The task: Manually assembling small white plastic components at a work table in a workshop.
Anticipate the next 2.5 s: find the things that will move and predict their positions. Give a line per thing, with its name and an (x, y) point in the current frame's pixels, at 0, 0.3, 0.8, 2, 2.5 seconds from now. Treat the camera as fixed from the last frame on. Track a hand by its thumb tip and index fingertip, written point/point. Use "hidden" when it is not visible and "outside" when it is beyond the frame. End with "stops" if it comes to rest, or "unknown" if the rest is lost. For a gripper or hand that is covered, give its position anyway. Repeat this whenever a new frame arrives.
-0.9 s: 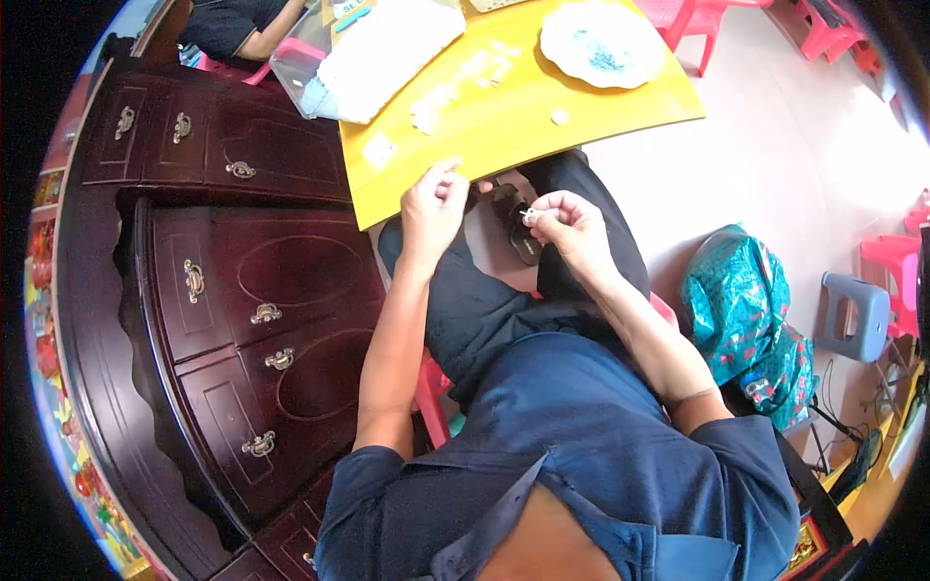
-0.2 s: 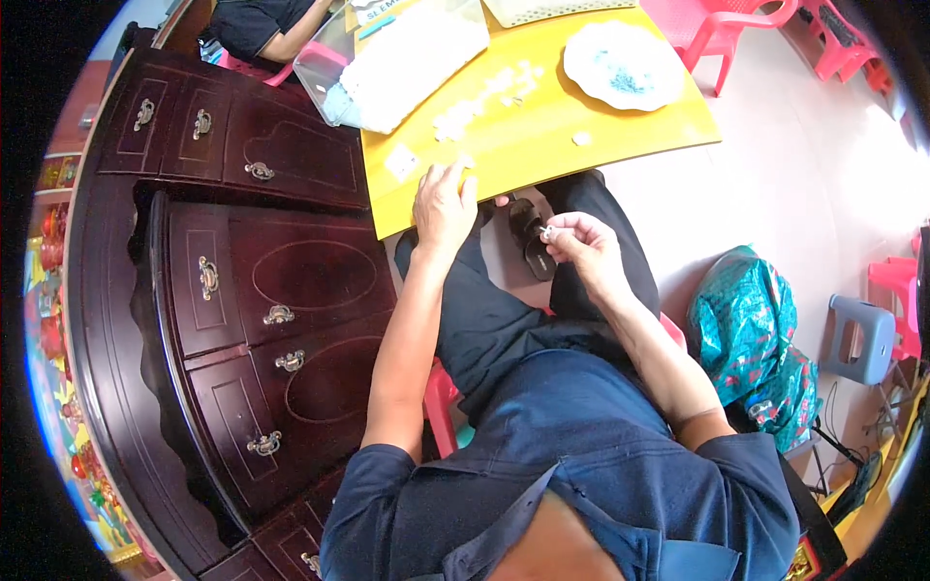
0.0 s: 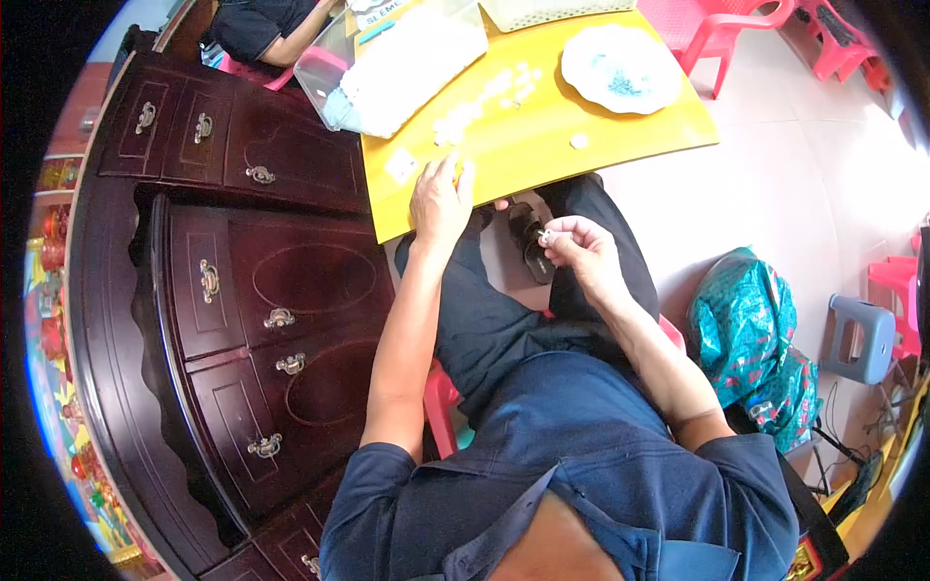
small white plastic piece: (458, 166) (460, 172) (493, 205) (529, 243) (530, 240)
left hand: (469, 173)/(460, 156) (471, 169)/(465, 167) (490, 205)/(496, 195) (521, 236)/(532, 228) (521, 236)/(532, 228)

